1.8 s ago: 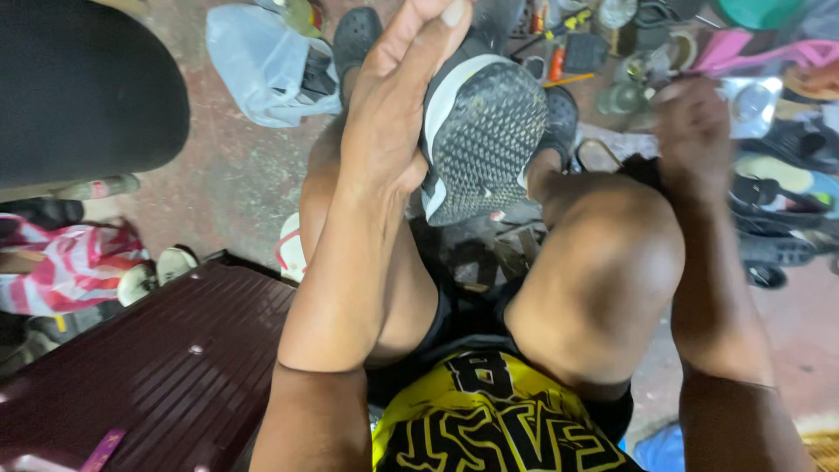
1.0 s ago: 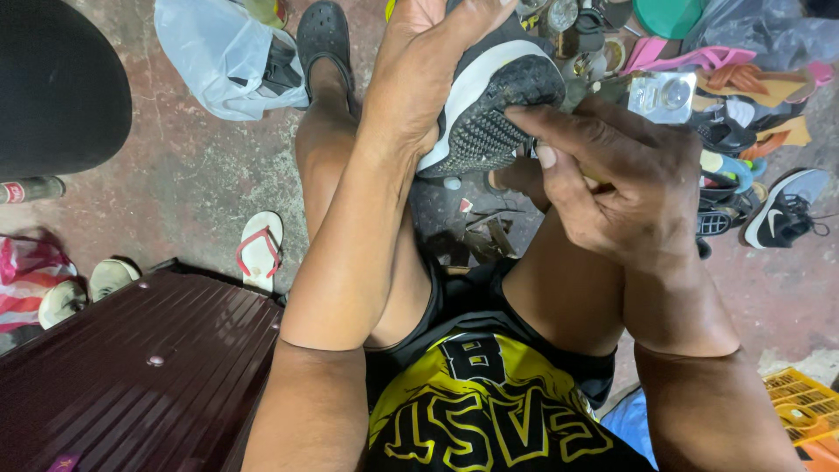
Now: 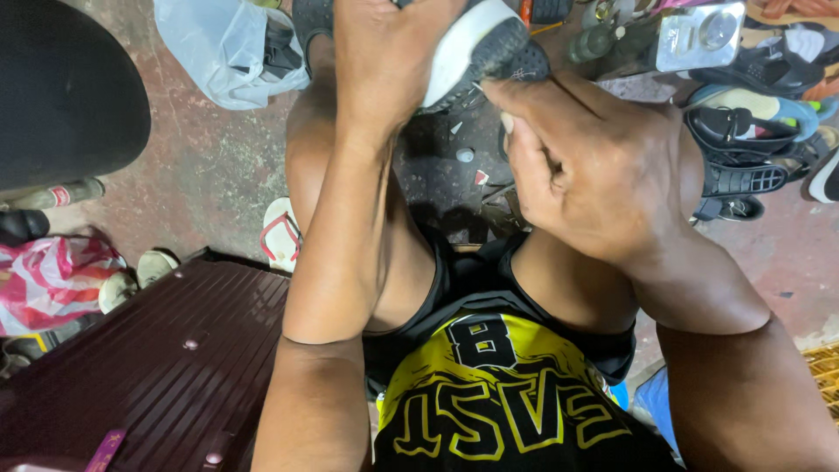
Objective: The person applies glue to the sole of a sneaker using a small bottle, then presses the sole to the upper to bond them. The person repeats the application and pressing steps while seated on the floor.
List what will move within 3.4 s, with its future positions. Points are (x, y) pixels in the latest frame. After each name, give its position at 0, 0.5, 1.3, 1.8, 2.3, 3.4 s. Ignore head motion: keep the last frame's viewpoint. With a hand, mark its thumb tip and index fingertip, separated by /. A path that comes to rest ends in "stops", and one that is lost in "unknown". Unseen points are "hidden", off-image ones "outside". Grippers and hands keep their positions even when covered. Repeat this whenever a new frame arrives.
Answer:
black sneaker with white midsole: (475, 50) (464, 43) (462, 67) (458, 68) (468, 62) (495, 24)
small awl with yellowish handle: (512, 117) (513, 100) (569, 134) (510, 126) (513, 100) (539, 108)
left hand: outside/(447, 17) outside/(409, 16) outside outside outside outside
right hand: (513, 117)/(493, 88) (537, 119)/(503, 68) (518, 112)/(497, 85) (527, 114)/(486, 89) (534, 101)/(503, 72) (513, 58)/(510, 41)

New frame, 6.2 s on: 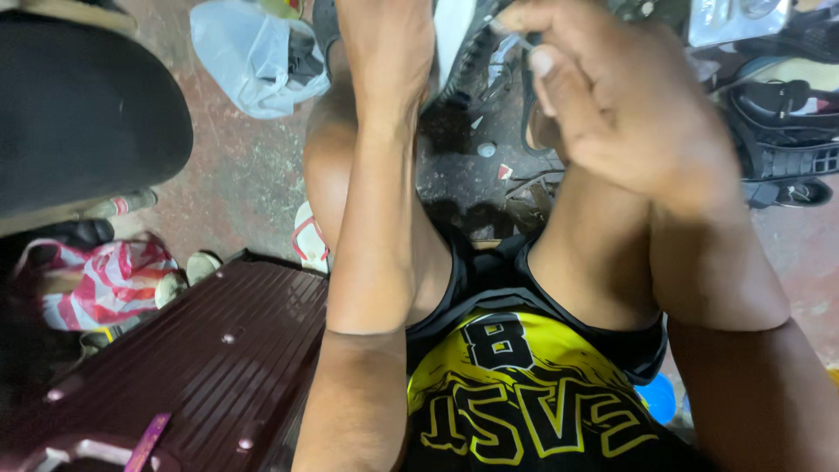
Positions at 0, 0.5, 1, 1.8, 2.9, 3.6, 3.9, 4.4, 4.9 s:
black sneaker with white midsole: (464, 42) (481, 58) (423, 12) (453, 47) (400, 56) (441, 57) (442, 81) (439, 89) (423, 87)
small awl with yellowish handle: (527, 47) (520, 82) (561, 89) hidden hidden hidden hidden hidden hidden
small translucent glue bottle: (486, 149) (486, 149) (486, 149) (486, 149) (486, 149) (610, 121) (688, 104) (650, 81) (576, 37)
left hand: outside outside outside outside outside outside outside/(415, 24) (398, 5)/(404, 30) outside
right hand: (540, 57)/(513, 21) (508, 66)/(518, 60) (566, 73)/(566, 58) (633, 134)/(631, 134) (613, 178)/(620, 171) (595, 191)/(606, 177) (663, 122)/(686, 100) outside (556, 77)/(582, 11)

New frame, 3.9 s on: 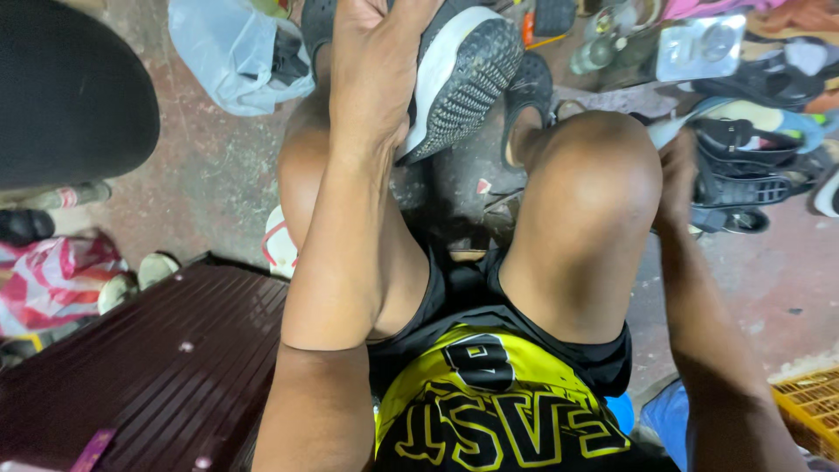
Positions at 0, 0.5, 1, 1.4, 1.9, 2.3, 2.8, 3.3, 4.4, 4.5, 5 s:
black sneaker with white midsole: (461, 76) (455, 85) (439, 81) (450, 86) (454, 82) (451, 82) (454, 83) (460, 89) stops
small translucent glue bottle: (666, 130) (643, 102) (597, 44) (571, 55) (561, 58) (562, 66) (586, 85) (579, 93) (575, 95) (575, 95) (601, 77)
left hand: outside/(440, 14) outside/(424, 21) outside outside outside outside (436, 9)/(427, 31) (440, 15)/(431, 43) (441, 20)/(435, 39) (441, 22)/(435, 38) (435, 15)/(424, 37)
right hand: (641, 146)/(663, 127) outside (583, 78)/(614, 14) (574, 80)/(596, 39) (573, 82)/(585, 45) (576, 87)/(584, 49) (586, 108)/(595, 64) (586, 107)/(595, 63) (587, 116)/(597, 75) (588, 119)/(598, 79) (591, 104)/(610, 49)

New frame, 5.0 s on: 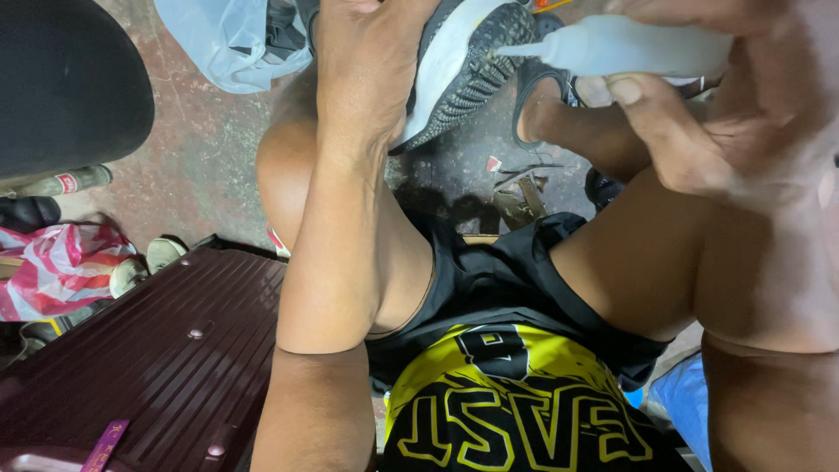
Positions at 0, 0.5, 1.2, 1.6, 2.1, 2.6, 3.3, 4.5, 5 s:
black sneaker with white midsole: (465, 66) (466, 68) (458, 58) (476, 46) stops
small translucent glue bottle: (629, 47) (604, 69) (637, 44) (600, 31) (588, 10) (584, 10) (577, 11) (577, 18) (574, 24)
left hand: outside/(422, 4) outside/(431, 7) outside/(411, 10) outside outside outside outside outside outside
right hand: (618, 83)/(646, 15) (617, 91)/(622, 46) (619, 83)/(646, 17) (532, 60)/(562, 10) (516, 34)/(550, 14) (520, 36)/(557, 2) (535, 44)/outside (512, 25)/(530, 18) (517, 29)/(520, 15)

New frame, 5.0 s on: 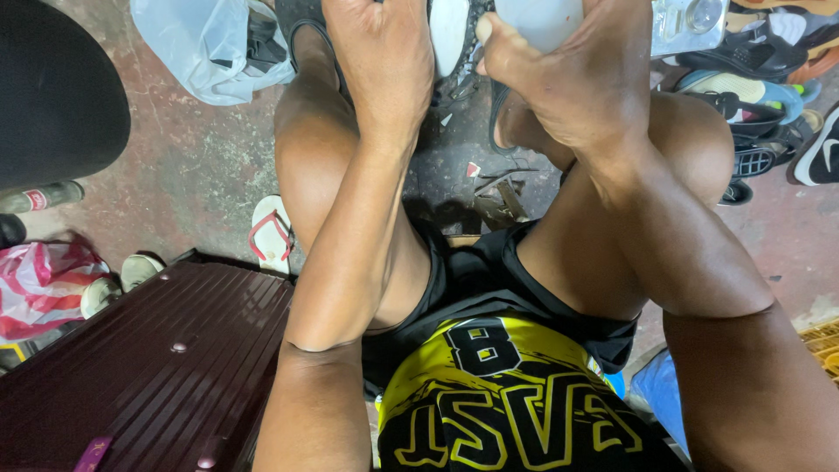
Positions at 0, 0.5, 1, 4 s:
black sneaker with white midsole: (456, 39) (454, 41) (462, 66) (456, 63)
small translucent glue bottle: (537, 21) (538, 24) (534, 27) (562, 24)
right hand: (489, 26)/(491, 14) (485, 27)/(500, 9) (484, 23)/(518, 13) (510, 29)/(511, 22)

